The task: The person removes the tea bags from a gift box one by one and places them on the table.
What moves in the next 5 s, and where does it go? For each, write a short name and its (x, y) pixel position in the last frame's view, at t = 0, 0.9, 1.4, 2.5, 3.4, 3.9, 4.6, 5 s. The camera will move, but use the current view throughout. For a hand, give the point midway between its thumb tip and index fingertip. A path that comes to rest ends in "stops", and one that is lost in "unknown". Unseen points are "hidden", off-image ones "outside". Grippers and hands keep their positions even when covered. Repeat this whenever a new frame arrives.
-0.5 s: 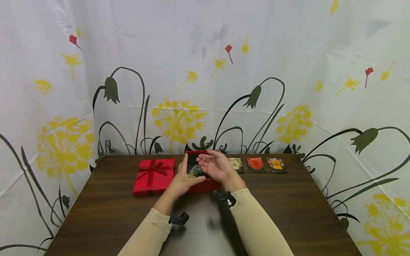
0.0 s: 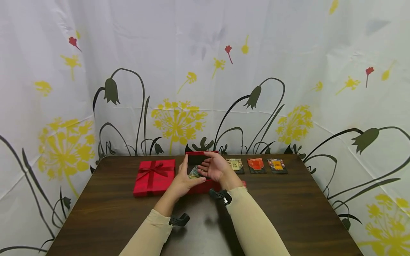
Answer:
light green tea bag: (195, 173) (195, 173) (195, 173) (191, 175) (193, 170) (194, 168) (198, 162) (198, 155)
right hand: (198, 156) (195, 161) (189, 163) (186, 174) (190, 162) (193, 158) (193, 157) (196, 153)

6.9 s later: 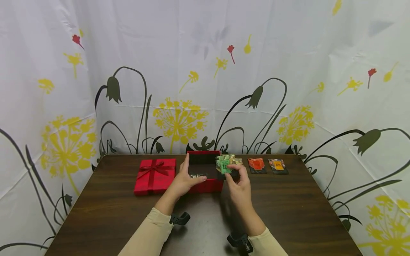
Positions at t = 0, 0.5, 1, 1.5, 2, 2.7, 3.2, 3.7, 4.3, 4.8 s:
light green tea bag: (226, 166) (240, 180) (250, 188) (260, 188) (263, 191) stops
right hand: (219, 169) (235, 181) (246, 187) (254, 187) (255, 191) (255, 190) (254, 190) (253, 190) (252, 188) (226, 185)

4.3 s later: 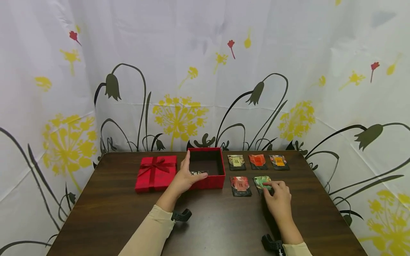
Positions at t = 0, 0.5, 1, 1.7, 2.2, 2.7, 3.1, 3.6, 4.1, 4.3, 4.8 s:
right hand: (253, 185) (227, 182) (208, 171) (202, 155) (195, 157) (190, 162) (190, 165) (192, 168) (191, 171) (190, 171) (192, 166)

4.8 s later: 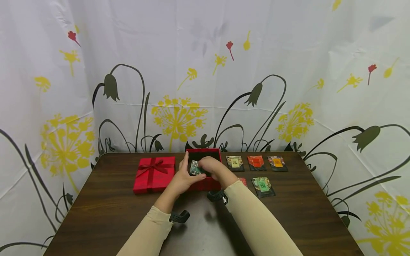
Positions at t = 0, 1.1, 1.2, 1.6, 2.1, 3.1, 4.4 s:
teal and black tea bag: (197, 169) (199, 161) (199, 161) (200, 158) (211, 172) (269, 185) (285, 187)
right hand: (190, 167) (191, 151) (191, 151) (193, 154) (206, 168) (262, 183) (277, 190)

